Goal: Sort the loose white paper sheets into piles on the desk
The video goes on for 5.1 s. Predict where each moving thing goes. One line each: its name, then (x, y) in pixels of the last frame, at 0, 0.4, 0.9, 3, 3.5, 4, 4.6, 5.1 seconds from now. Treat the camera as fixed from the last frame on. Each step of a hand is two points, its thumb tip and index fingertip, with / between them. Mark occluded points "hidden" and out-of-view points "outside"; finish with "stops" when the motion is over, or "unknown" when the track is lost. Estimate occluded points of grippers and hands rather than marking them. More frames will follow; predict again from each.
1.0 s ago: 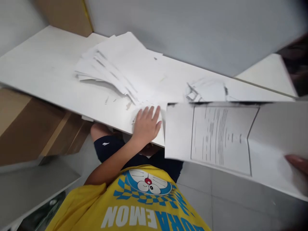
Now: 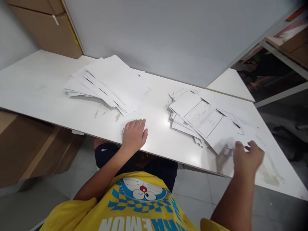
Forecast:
white document with round seal and QR code: (115, 82) (115, 82) (115, 82) (127, 77) (217, 119) (228, 118) (252, 113) (253, 113)
left hand: (145, 129)/(145, 120) (145, 131)/(146, 128) (146, 131)/(144, 132) (146, 131)/(145, 127) (166, 140)/(148, 107) (177, 119)/(169, 107) (170, 119)/(162, 98) (171, 122)/(169, 117)

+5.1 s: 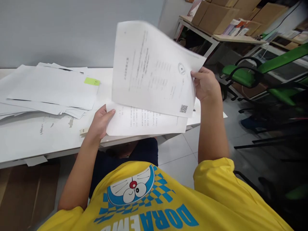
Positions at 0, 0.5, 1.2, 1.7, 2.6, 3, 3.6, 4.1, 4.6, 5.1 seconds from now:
white document with round seal and QR code: (153, 76) (142, 108) (139, 102) (147, 93) (152, 108) (144, 129) (147, 132) (138, 131) (137, 129) (159, 79)
left hand: (117, 109)/(117, 105) (120, 108)/(120, 104) (116, 109)/(116, 100) (116, 111)/(113, 101) (120, 116)/(116, 104) (112, 127)/(105, 110) (104, 130)/(108, 121) (108, 130)/(110, 119) (108, 131)/(112, 121) (104, 129)/(104, 119)
right hand: (188, 68)/(186, 69) (169, 96)/(169, 92) (170, 96)/(172, 89) (187, 92)/(196, 78) (187, 107)/(188, 101) (170, 120)/(171, 114) (165, 121)/(167, 116) (163, 119)/(163, 115) (161, 117)/(162, 114) (181, 94)/(180, 94)

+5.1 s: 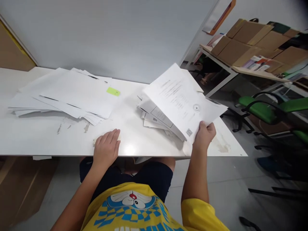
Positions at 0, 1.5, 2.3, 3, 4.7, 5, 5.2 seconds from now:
white document with round seal and QR code: (182, 101) (169, 110) stops
white sheets with green sticky note: (79, 93) (78, 91) (81, 95) (97, 78) (103, 103) (119, 107) (120, 104)
left hand: (118, 140)/(120, 130) (82, 103)/(83, 104) (100, 112)/(100, 107) (71, 86)/(73, 88) (105, 103)/(104, 103) (109, 103)/(109, 102) (107, 100)/(107, 99)
right hand: (203, 121)/(201, 120) (179, 121)/(180, 114) (105, 114)/(106, 115) (116, 93)/(135, 76) (142, 99)/(141, 98) (139, 100)/(138, 103) (140, 104)/(137, 99)

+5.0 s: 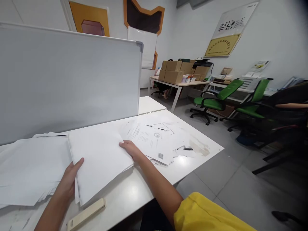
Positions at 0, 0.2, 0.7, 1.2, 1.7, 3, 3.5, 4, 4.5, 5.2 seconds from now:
white sheets with green sticky note: (100, 159) (99, 156) (102, 153) (104, 159) (138, 187) (149, 196) (148, 195) (147, 194) (146, 192) (164, 143)
left hand: (87, 161)/(87, 158) (83, 158)/(84, 156) (84, 157)/(84, 159) (83, 161)/(84, 168) (108, 177)/(109, 174) (103, 171)/(107, 174) (101, 172)/(105, 172) (108, 175)/(108, 171) (107, 176)/(112, 173) (93, 171)/(97, 163)
right hand: (118, 144)/(117, 146) (120, 148)/(115, 144) (116, 152)/(116, 148) (124, 154)/(123, 152) (147, 206)/(150, 191) outside unknown

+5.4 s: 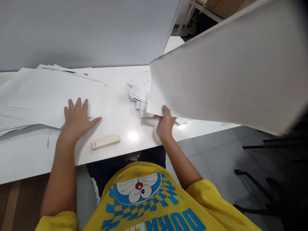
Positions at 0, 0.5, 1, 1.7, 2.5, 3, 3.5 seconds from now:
white sheets with green sticky note: (217, 77) (164, 83) stops
white bordered certificate with black blotches: (60, 96) (59, 92) (74, 91) (100, 90) (109, 92) (107, 91) (103, 91)
left hand: (102, 116)/(89, 102) (84, 109)/(82, 101) unknown
right hand: (162, 105)/(160, 109) (144, 99)/(134, 105) (127, 112)/(141, 91) (134, 105)/(136, 96) (145, 103)/(147, 99) (146, 102)/(149, 93) (145, 101)/(145, 94)

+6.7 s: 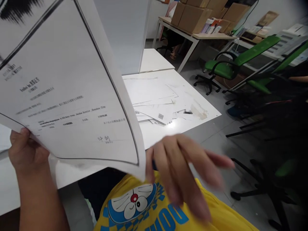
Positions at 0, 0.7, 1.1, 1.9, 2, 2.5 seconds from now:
white bordered certificate with black blotches: (63, 96) (126, 123) (147, 136) (144, 141) stops
left hand: (36, 127)/(39, 120) (99, 129)/(98, 124) (92, 137)/(91, 124) (97, 140)/(101, 130) (97, 140)/(101, 131) (98, 141)/(100, 128)
right hand: (188, 132)/(146, 114) (163, 121)/(157, 116) (172, 129)/(170, 128) (168, 130)/(169, 132) (168, 129)/(167, 131) (167, 128)/(166, 128)

